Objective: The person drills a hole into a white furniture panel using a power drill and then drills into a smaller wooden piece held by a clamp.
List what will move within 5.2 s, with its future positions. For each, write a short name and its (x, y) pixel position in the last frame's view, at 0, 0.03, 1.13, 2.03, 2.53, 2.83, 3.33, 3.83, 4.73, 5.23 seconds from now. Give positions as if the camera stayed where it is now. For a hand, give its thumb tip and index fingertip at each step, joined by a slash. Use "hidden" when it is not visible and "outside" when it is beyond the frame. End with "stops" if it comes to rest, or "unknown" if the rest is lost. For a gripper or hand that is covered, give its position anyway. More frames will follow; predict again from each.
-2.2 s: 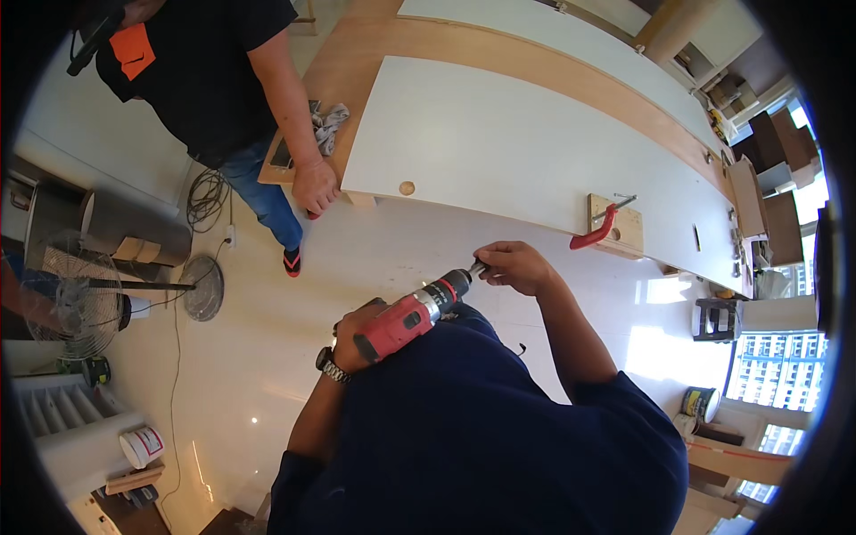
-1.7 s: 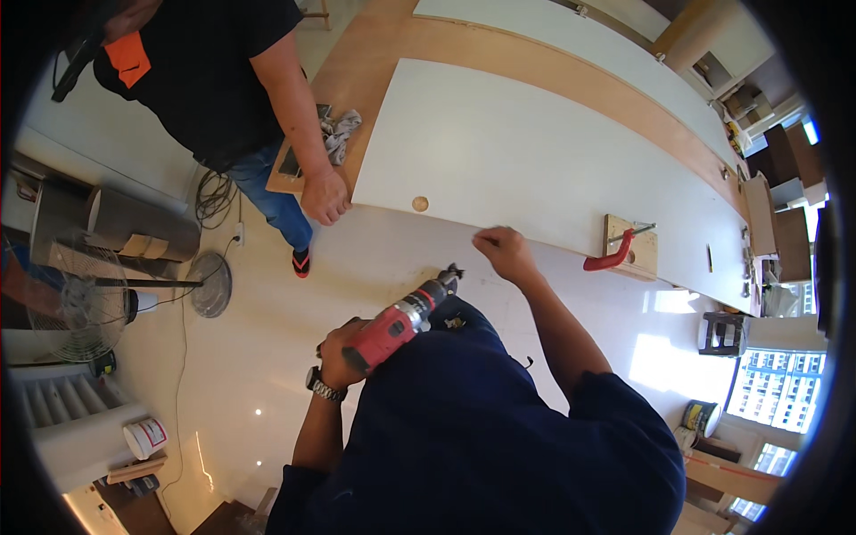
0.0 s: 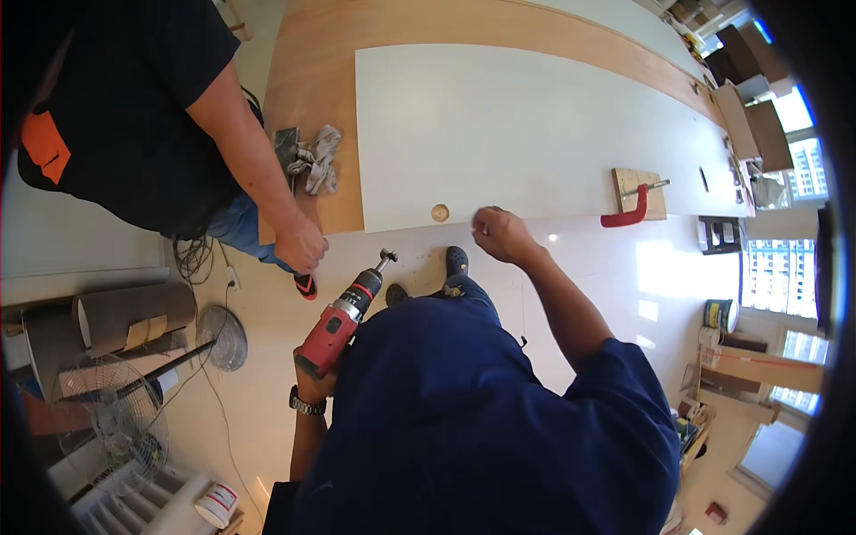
red cordless power drill: (340, 322) (340, 321) (373, 282) (414, 226) (403, 237) (430, 213) (434, 208) (435, 209) (436, 205) (440, 201)
left hand: (342, 348)/(342, 338) (341, 348)/(342, 337) (381, 309)/(371, 294) (417, 257)/(402, 237) (428, 253)/(415, 233) (424, 261)/(406, 223) (431, 250)/(411, 215) (434, 251)/(414, 216) (427, 254)/(412, 214) (431, 251)/(421, 228)
right hand: (481, 236)/(486, 234) (474, 232)/(478, 230) (498, 224)/(498, 221) (541, 205)/(542, 210) (462, 233)/(454, 166) (421, 229)/(421, 192) (425, 216)/(423, 189) (428, 218)/(426, 193) (429, 206)/(431, 180) (436, 200)/(440, 176)

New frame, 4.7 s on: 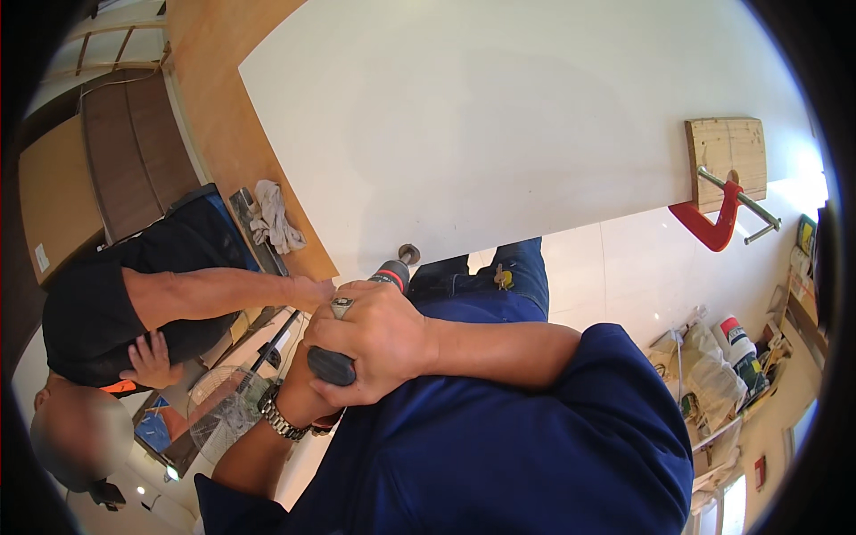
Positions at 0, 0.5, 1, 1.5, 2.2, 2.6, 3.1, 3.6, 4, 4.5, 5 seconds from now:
red cordless power drill: (361, 316) (363, 311) (363, 319) (355, 317) (366, 313) (375, 324) (379, 320) (366, 336) (378, 371) (389, 389) (382, 387)
left hand: (369, 364)/(350, 313) (369, 366)/(359, 335) (373, 366)/(357, 321) (367, 369)/(351, 326) (378, 365)/(367, 333) (390, 369)/(371, 329) (391, 369)/(378, 344) (376, 385)/(362, 357) (393, 407)/(388, 396) (409, 415)/(406, 406) (405, 412)/(396, 398)
right hand: (326, 376)/(319, 342) (331, 367)/(327, 333) (330, 377)/(322, 346) (322, 376)/(314, 343) (337, 371)/(327, 338) (353, 385)/(336, 355) (355, 382)/(342, 353) (345, 408)/(328, 372) (427, 342)/(407, 287) (457, 303)/(436, 289) (450, 289)/(441, 274)

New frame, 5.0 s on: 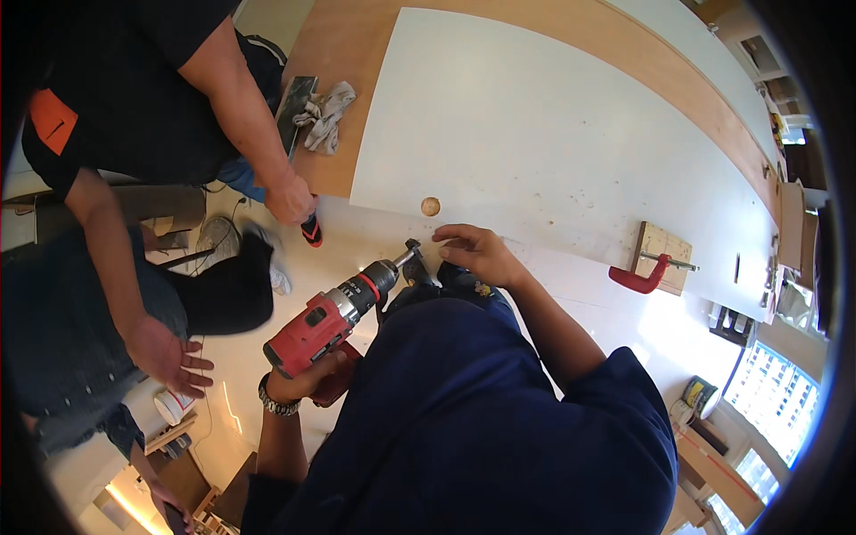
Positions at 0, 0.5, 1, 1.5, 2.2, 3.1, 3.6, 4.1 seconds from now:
red cordless power drill: (328, 320) (338, 304) (343, 318) (346, 316) (350, 313) (339, 306) (333, 300) (332, 296)
left hand: (339, 358)/(337, 339) (350, 339)/(345, 321) (358, 352)/(354, 338) (360, 354)/(356, 335) (359, 350)/(353, 330) (348, 341)/(343, 336) (338, 337)/(335, 333) (329, 331)/(328, 322)
right hand: (447, 252)/(439, 241) (443, 209)/(444, 210) (438, 204)/(449, 202) (440, 206)/(452, 206) (435, 203)/(439, 207) (436, 205)/(431, 205) (425, 204)/(431, 202) (445, 231)/(440, 230)

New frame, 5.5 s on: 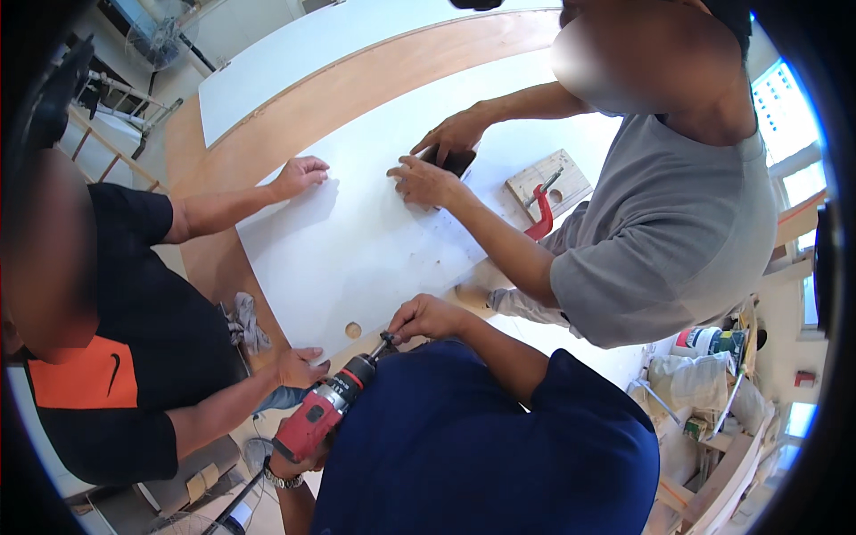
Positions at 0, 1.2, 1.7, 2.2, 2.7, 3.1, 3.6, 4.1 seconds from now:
red cordless power drill: (325, 405) (315, 368) (324, 355) (316, 349) (322, 352) (322, 350) (326, 346) (328, 341)
left hand: (325, 438)/(330, 429) (320, 405)/(315, 374) (326, 384)/(319, 353) (324, 390)/(321, 360) (328, 395)/(314, 364) (335, 398)/(317, 369) (334, 396)/(320, 365) (334, 389)/(318, 354)
right hand: (397, 340)/(389, 337) (392, 306)/(390, 303) (391, 303)/(391, 301) (297, 391)/(284, 340) (296, 374)/(301, 354) (297, 371)/(304, 352) (301, 364)/(305, 343) (303, 358)/(309, 336)

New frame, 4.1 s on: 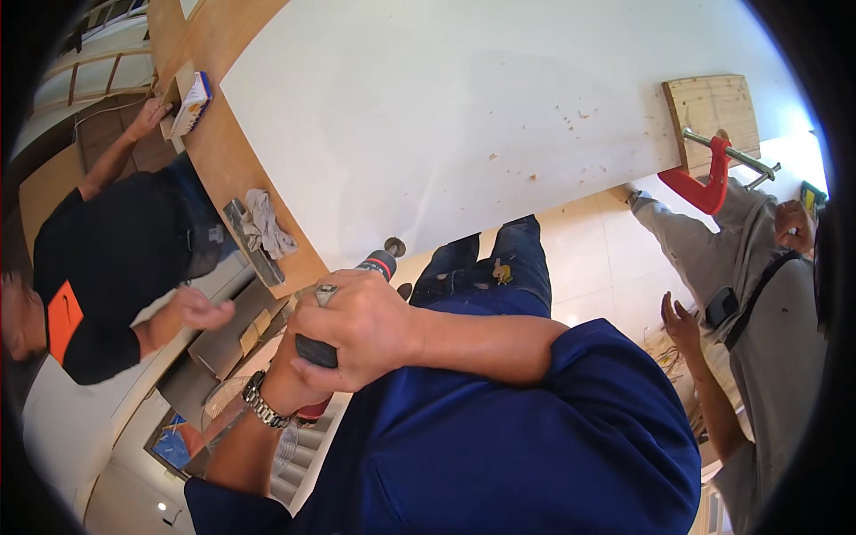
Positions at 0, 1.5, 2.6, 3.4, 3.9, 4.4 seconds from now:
left hand: (353, 361)/(336, 311) (346, 364)/(332, 315) (364, 370)/(346, 328) (351, 359)/(342, 325) stops
right hand: (306, 356)/(311, 327) (298, 355)/(298, 324) (322, 372)/(321, 346) (308, 354)/(307, 321) (307, 361)/(301, 330) (303, 359)/(303, 331)

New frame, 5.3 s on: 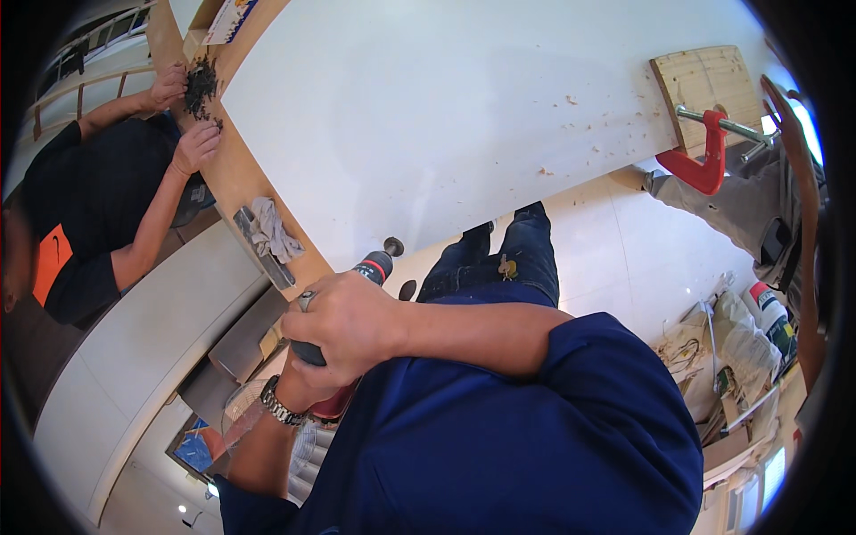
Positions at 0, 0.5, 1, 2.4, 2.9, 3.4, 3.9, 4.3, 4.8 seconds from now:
red cordless power drill: (342, 305) (347, 312) (350, 307) (324, 361) (333, 366) (357, 351) (384, 332) (368, 331) (358, 365)
left hand: (356, 362)/(340, 320) (360, 364)/(343, 328) (363, 356)/(349, 320) (346, 385)/(334, 352) (353, 393)/(347, 381) (373, 372)/(367, 362) (397, 344)/(393, 345) (380, 349)/(376, 342) (377, 377)/(369, 365)
right hand: (306, 356)/(307, 331) (316, 366)/(314, 342) (316, 362)/(312, 334) (322, 407)/(285, 362) (410, 240)/(412, 239) (426, 226)/(431, 221) (406, 226)/(393, 183) (417, 253)/(416, 240) (404, 272)/(397, 248)

